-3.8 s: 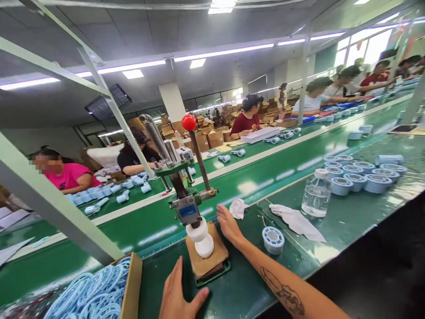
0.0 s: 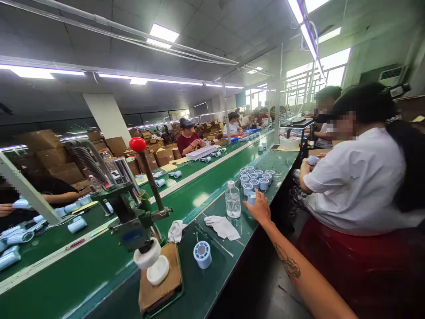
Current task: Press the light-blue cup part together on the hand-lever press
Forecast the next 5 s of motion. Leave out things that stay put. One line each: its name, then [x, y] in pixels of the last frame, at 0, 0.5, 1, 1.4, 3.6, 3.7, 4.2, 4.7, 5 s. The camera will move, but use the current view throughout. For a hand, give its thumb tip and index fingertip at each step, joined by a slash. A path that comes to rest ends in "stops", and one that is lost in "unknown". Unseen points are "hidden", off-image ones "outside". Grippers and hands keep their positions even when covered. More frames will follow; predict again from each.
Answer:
light-blue cup part: [252, 198] [255, 223] outside outside outside outside outside outside outside
right hand: [246, 197]/[253, 190] [258, 221]/[261, 211] outside outside outside outside outside outside outside

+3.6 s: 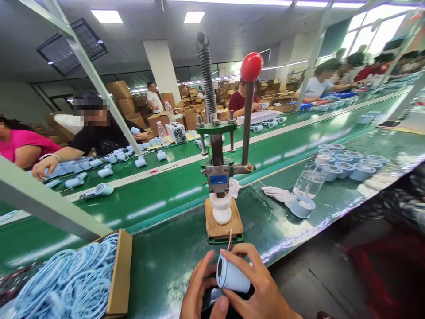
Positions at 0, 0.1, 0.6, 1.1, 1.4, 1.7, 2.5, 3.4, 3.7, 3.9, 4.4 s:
light-blue cup part: [232, 274] [224, 280] [210, 271] [206, 267] [205, 266] [208, 265] [208, 267] [207, 268] [204, 266] [203, 261] [219, 237]
left hand: [219, 294]/[210, 259] [217, 293]/[210, 259] [206, 272]/[205, 252] [209, 272]/[202, 250] [208, 272]/[197, 248] [210, 276]/[201, 251] [210, 276]/[202, 253] [213, 279]/[194, 253] [208, 274]/[192, 253] [203, 272]/[189, 243] [219, 252]/[207, 218]
right hand: [228, 285]/[223, 253] [220, 290]/[215, 257] [206, 278]/[207, 262] [212, 273]/[210, 258] [214, 272]/[210, 258] [214, 275]/[211, 247] [213, 274]/[210, 247] [207, 277]/[209, 249] [213, 277]/[211, 248] [209, 278]/[212, 249] [245, 236]/[246, 215]

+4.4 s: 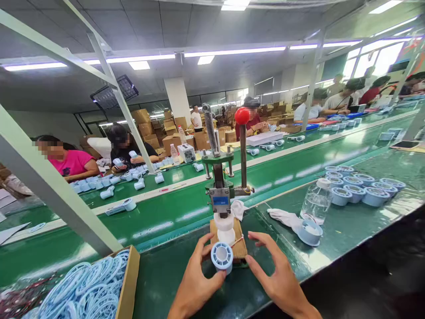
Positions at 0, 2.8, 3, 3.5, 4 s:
light-blue cup part: [222, 258] [222, 240] [223, 238] stops
press lever with red ball knob: [243, 149] [223, 277] [245, 203] [247, 152] [247, 154]
left hand: [223, 273]/[212, 237] [226, 246]/[217, 226] [225, 243]/[216, 225] [228, 238]/[221, 225] [229, 243]/[222, 226]
right hand: [248, 258]/[249, 236] [277, 306]/[267, 303] [255, 198]/[241, 209] [236, 108]/[227, 122] [235, 113]/[227, 121]

